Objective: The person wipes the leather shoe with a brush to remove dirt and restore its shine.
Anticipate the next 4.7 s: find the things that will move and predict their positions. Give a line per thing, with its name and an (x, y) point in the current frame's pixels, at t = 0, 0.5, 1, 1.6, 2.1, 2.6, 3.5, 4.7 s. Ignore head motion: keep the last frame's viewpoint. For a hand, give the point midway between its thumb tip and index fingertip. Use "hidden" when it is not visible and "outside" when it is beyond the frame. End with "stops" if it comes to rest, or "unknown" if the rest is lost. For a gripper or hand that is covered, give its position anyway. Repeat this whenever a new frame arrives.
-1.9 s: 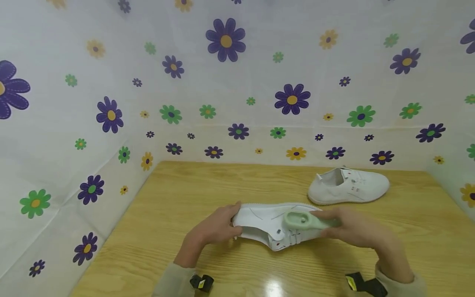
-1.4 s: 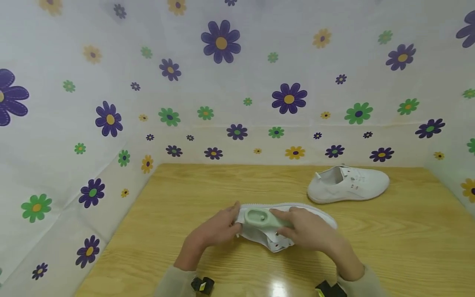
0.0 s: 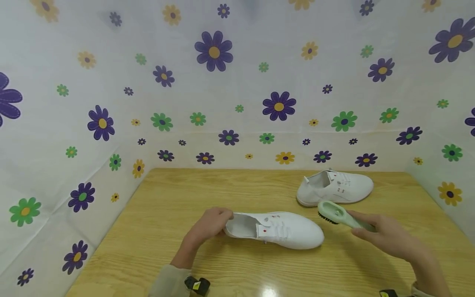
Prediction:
white leather shoe: (275, 229) (273, 229) (273, 229) (272, 226) (271, 227) (271, 227) (265, 226) (216, 206)
pale green shoe brush: (345, 218) (350, 227) (346, 231) (340, 234) (340, 236) stops
left hand: (226, 214) (226, 215) (227, 215) (228, 208) (223, 207) (213, 212) (220, 226) (196, 228)
right hand: (332, 216) (334, 225) (330, 228) (327, 232) (327, 234) (326, 230) (288, 233) (216, 208)

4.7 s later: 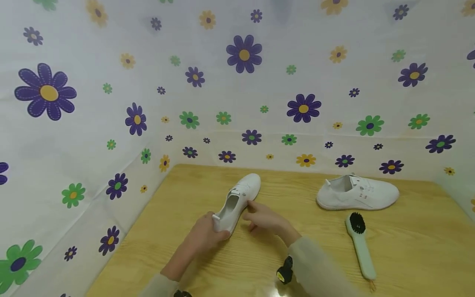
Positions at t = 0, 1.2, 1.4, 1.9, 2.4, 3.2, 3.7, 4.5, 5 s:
white leather shoe: (237, 203) (215, 191) stops
white leather shoe: (357, 194) (357, 194) (357, 194) (357, 194) (357, 194) (357, 194) (358, 193) (345, 193) (325, 197)
left hand: (218, 222) (199, 215) (205, 221) (250, 214) (272, 210) (302, 190) (313, 190) (304, 193) (286, 198)
right hand: (237, 205) (228, 212) (240, 218) (269, 244) (318, 234) (342, 234) (344, 233) (346, 235) (346, 237)

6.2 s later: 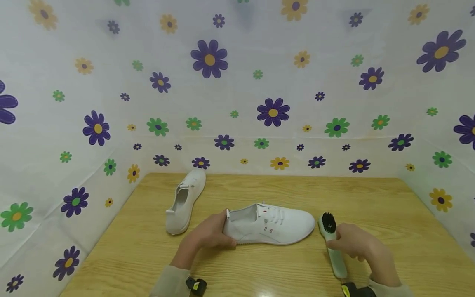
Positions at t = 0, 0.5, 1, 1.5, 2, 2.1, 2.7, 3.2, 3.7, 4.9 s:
white leather shoe: (269, 225) (268, 226) (267, 228) (268, 224) (267, 223) (267, 223) (267, 222) (266, 221) (265, 220) (265, 217)
pale green shoe brush: (332, 244) (332, 244) (332, 244) (332, 244) (333, 244) (333, 244) (331, 244) (332, 242) (339, 236) (244, 225)
left hand: (229, 227) (228, 227) (227, 225) (227, 223) (226, 222) (226, 222) (226, 220) (227, 220) (226, 218) (226, 216)
right hand: (318, 240) (322, 241) (318, 234) (315, 227) (318, 243) (317, 243) (315, 243) (317, 244) (320, 235) (232, 214)

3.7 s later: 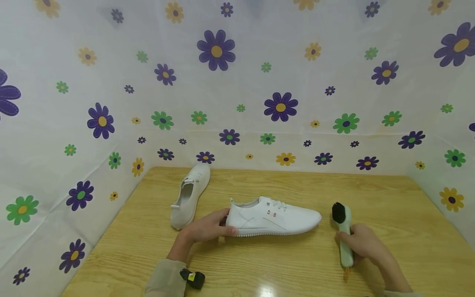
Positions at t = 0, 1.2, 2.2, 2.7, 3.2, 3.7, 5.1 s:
pale green shoe brush: (345, 234) (250, 222) (255, 224) (259, 224) (265, 224) (272, 219) (264, 227)
right hand: (326, 233) (239, 211) (244, 216) (248, 215) (249, 215) stops

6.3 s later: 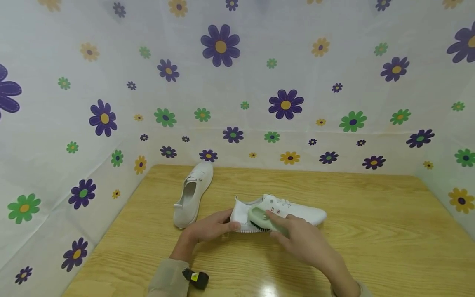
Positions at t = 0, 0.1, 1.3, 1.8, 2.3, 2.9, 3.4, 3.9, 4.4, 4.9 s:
pale green shoe brush: (275, 225) (283, 220) (276, 223) (280, 222) (279, 223) (279, 222) (285, 218) (282, 220) (284, 219) (288, 218)
right hand: (261, 214) (263, 213) (263, 215) (264, 214) (264, 215) (266, 215) (267, 214) (267, 214) (267, 213) (272, 211)

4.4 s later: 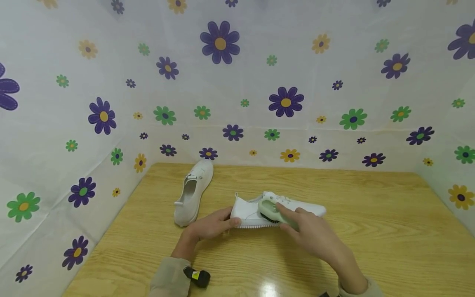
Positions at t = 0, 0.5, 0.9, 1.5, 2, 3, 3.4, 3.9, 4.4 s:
pale green shoe brush: (284, 217) (289, 216) (293, 213) (300, 212) (320, 210) (332, 212) (332, 211) (322, 208) (324, 210)
right hand: (268, 211) (272, 209) (275, 208) (284, 205) (297, 204) (311, 204) (309, 203) (300, 199) (303, 201)

